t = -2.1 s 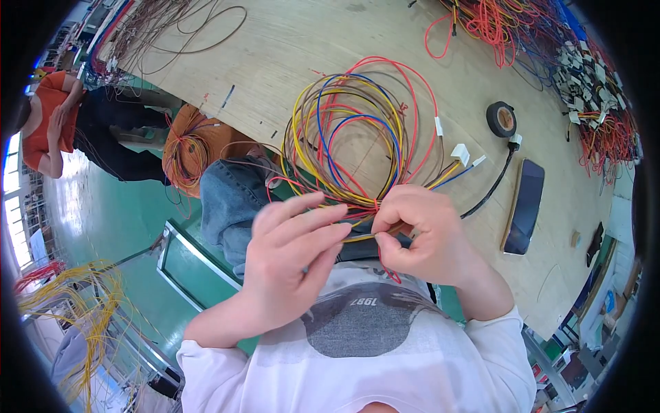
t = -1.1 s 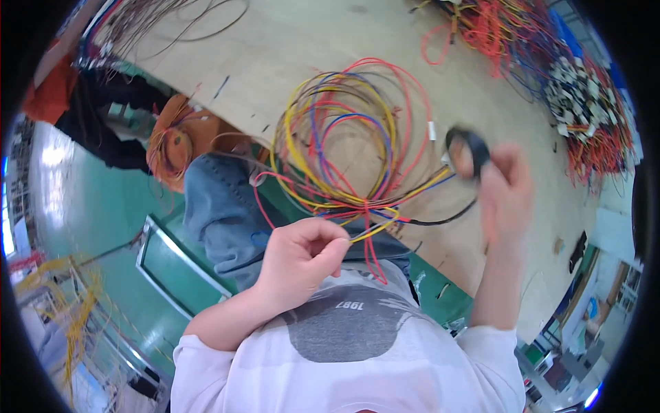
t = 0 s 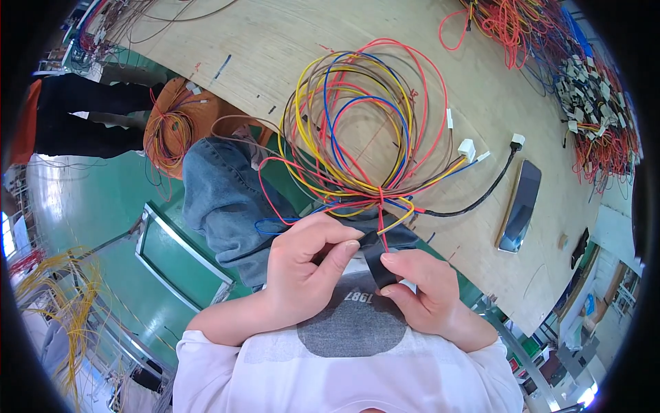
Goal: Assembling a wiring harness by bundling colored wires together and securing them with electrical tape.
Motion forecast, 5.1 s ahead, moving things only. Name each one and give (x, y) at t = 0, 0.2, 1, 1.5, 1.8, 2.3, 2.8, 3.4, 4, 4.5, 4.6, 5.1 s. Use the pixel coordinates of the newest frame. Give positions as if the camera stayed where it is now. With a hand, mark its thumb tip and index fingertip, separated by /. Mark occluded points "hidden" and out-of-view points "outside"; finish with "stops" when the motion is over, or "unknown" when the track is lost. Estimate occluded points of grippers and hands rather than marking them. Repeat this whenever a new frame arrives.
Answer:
coiled multicolored wire harness with black-taped branch: (356, 131) (355, 132) (354, 127) (357, 133) (363, 135) (366, 126) (382, 110) (395, 99) (371, 98) (363, 92) (353, 90) (338, 99)
black electrical tape roll: (382, 267) (378, 268) (399, 277) (416, 284) (420, 269) (425, 268) (503, 240) (548, 219) stops
left hand: (356, 245)/(357, 236) (354, 249)/(357, 239) (351, 259)/(353, 262) (393, 245)/(420, 248) (421, 239)/(424, 251) (400, 266)/(385, 258) (386, 213)/(364, 198) (379, 176)/(370, 157) (348, 134)/(361, 112) (399, 142)/(390, 148) (418, 123)/(404, 128) (363, 183)/(360, 149)
right hand: (381, 293)/(383, 259) (376, 293)/(375, 252) (337, 231)/(336, 208) (420, 304)/(418, 254) (422, 274)/(427, 236) (406, 276)/(398, 271) (553, 205)/(550, 202) (427, 191)/(439, 148) (386, 155)/(384, 151) (401, 172)/(397, 163) (412, 196)/(425, 170) (438, 193)/(444, 183)

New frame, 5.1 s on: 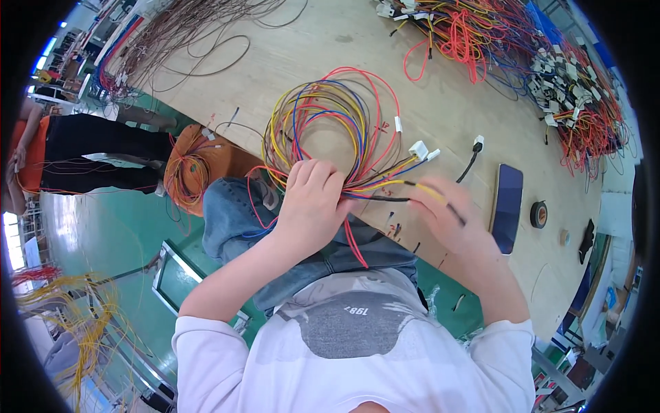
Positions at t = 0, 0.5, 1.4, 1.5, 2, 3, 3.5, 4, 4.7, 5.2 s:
coiled multicolored wire harness with black-taped branch: (324, 139) (338, 147) (313, 97) (341, 74) hidden hidden hidden hidden hidden hidden
coiled multicolored wire harness with white connectors: (191, 176) (191, 176) (191, 176) (191, 176) (191, 176) (212, 184) (184, 119) (352, 143) (346, 139) (339, 137)
left hand: (351, 207)/(345, 178) (346, 210)/(339, 190) (324, 98)/(335, 69) (373, 152)/(355, 93) (285, 202)/(259, 157) (196, 172)/(194, 170) (198, 137)/(189, 118) (364, 209)/(370, 181) (407, 204)/(397, 195) (402, 196)/(403, 187)
right hand: (417, 207)/(420, 197) (357, 208)/(371, 201) (310, 57)/(296, 90) (316, 43)/(304, 72) unknown

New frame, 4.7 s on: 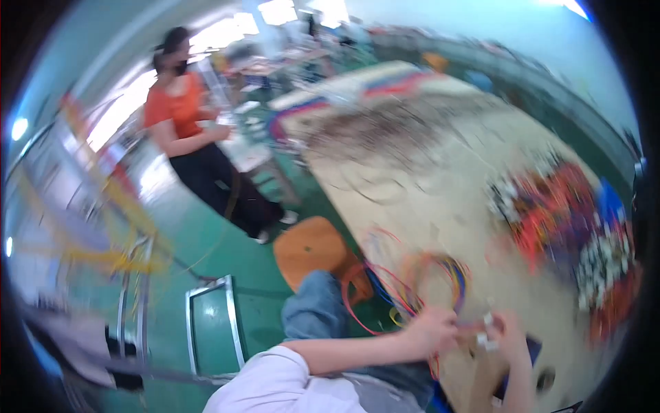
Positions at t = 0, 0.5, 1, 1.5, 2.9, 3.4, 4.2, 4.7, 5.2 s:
black electrical tape roll: (546, 380) (546, 380) (546, 380) hidden (466, 357) (467, 357) (458, 367) (462, 362) (462, 363)
coiled multicolored wire harness with white connectors: (433, 287) (428, 284) (432, 287) (431, 280) (444, 275) (444, 275) (446, 274) stops
left hand: (451, 343)/(447, 334) (450, 339)/(453, 333) (450, 358)/(464, 347) (454, 333)/(464, 322) (458, 357)/(472, 332) (453, 356)/(469, 344) (471, 326)/(471, 323) (470, 320)/(472, 316) (472, 319)/(471, 318)
right hand: (488, 330)/(492, 316) (487, 326)/(491, 325) (467, 349)/(463, 355) (479, 317)/(475, 318) (450, 380)/(464, 364) (449, 377)/(466, 363) (466, 344)/(460, 353) (472, 336)/(465, 347) (474, 335)/(468, 347)

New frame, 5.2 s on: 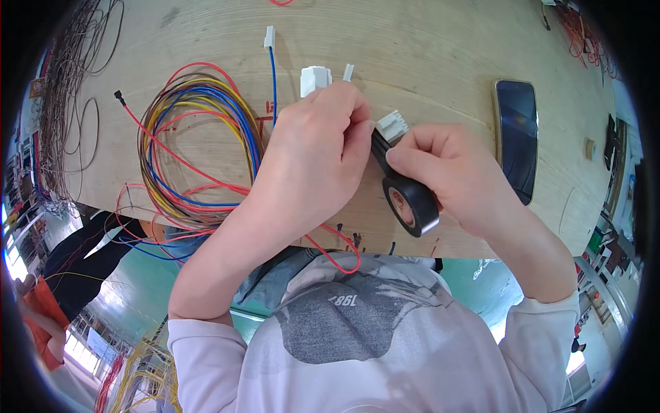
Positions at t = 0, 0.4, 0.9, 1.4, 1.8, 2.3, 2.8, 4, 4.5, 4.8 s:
black electrical tape roll: (410, 203) (409, 202) (410, 199) (414, 200) (425, 207) (418, 212) (418, 210) (417, 206) stops
left hand: (361, 123)/(357, 125) (362, 123)/(357, 123) (363, 122)/(358, 122) (365, 122)/(360, 121) (375, 131)/(369, 127) (379, 133)/(375, 129) (380, 130)/(375, 126) (384, 123)/(384, 118) (378, 123)/(382, 116) (369, 134)/(384, 124)
right hand: (392, 155)/(398, 178) (391, 155)/(396, 178) (393, 152)/(396, 173) (399, 152)/(400, 172) (407, 163)/(414, 184) (404, 161)/(407, 185) (406, 160)/(409, 184) (410, 152)/(413, 177) (406, 155)/(408, 183) (407, 156)/(409, 180)

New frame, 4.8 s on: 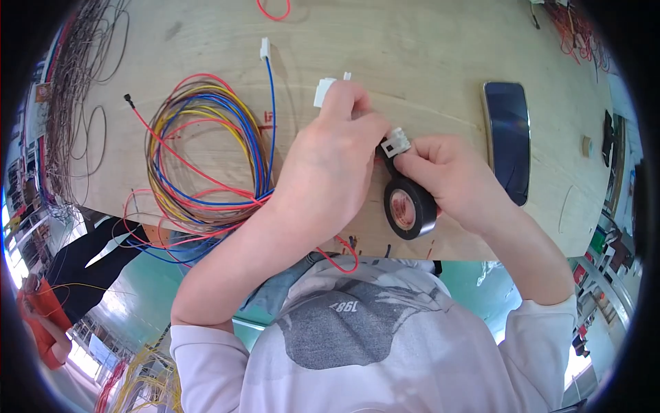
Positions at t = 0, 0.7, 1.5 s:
black electrical tape roll: (409, 209) (377, 216) (341, 175)
coiled multicolored wire harness with white connectors: (209, 157) (191, 178) (190, 182)
left hand: (365, 141)/(379, 131) (358, 175)/(353, 149) (373, 237)/(323, 148)
right hand: (402, 161)/(405, 184) (377, 196)/(371, 183) (350, 196)/(362, 189)

